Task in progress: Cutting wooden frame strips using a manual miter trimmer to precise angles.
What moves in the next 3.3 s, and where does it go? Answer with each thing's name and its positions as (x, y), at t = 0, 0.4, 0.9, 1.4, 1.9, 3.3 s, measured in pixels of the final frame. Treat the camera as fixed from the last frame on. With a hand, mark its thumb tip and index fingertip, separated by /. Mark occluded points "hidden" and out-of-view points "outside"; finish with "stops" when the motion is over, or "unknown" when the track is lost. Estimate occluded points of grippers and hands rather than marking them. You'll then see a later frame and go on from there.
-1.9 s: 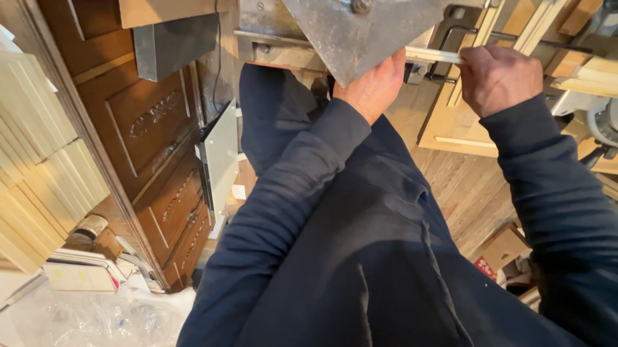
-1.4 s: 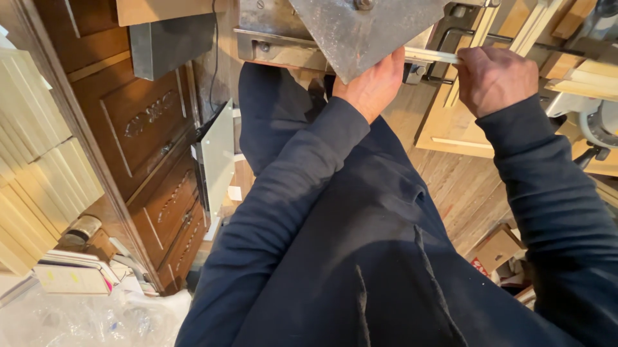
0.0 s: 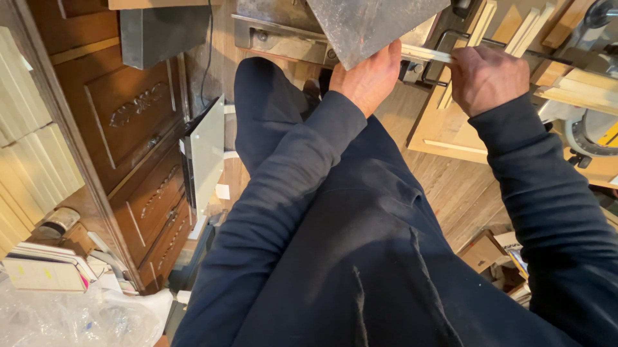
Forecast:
light wooden frame strip: (425, 54) (426, 53) (427, 52) (425, 55) (429, 51) (457, 98)
left hand: (382, 56)/(386, 37) (383, 57)/(387, 37) (383, 53)/(386, 37) (383, 51)/(385, 38) (384, 47)/(386, 34) (382, 58)/(382, 54)
right hand: (457, 61)/(463, 64) (459, 60)/(463, 64) (459, 60)/(463, 65) (457, 60)/(462, 64) (459, 59)/(465, 64) (441, 140)/(437, 142)

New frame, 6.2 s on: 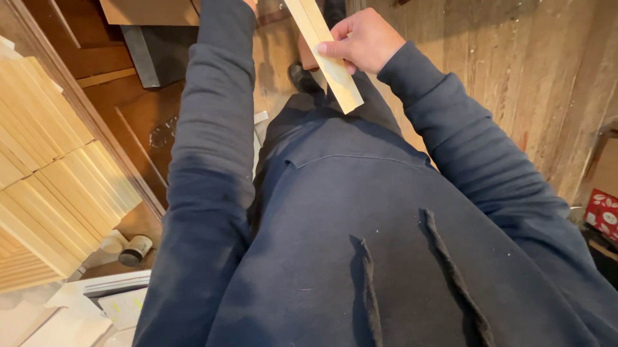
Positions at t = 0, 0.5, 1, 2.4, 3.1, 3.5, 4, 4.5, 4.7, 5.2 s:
light wooden frame strip: (317, 37) (328, 15) outside outside outside outside outside outside outside outside
right hand: (320, 48)/(328, 55) (341, 51)/(346, 55) (361, 25)/(366, 25) outside outside outside outside outside outside outside

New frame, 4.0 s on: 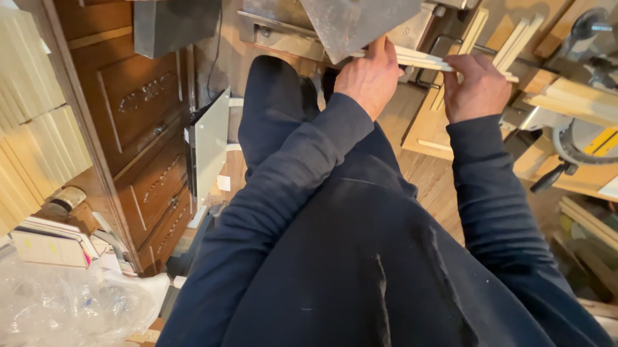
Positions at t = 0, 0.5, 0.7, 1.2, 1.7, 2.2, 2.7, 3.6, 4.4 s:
left hand: (398, 67)/(383, 41) (387, 55)/(381, 42) (391, 54)/(386, 44) (390, 57)/(384, 48) (388, 57)/(384, 47) (388, 54)/(385, 45) (389, 56)/(385, 47) (385, 54)/(381, 45) (386, 51)/(383, 46)

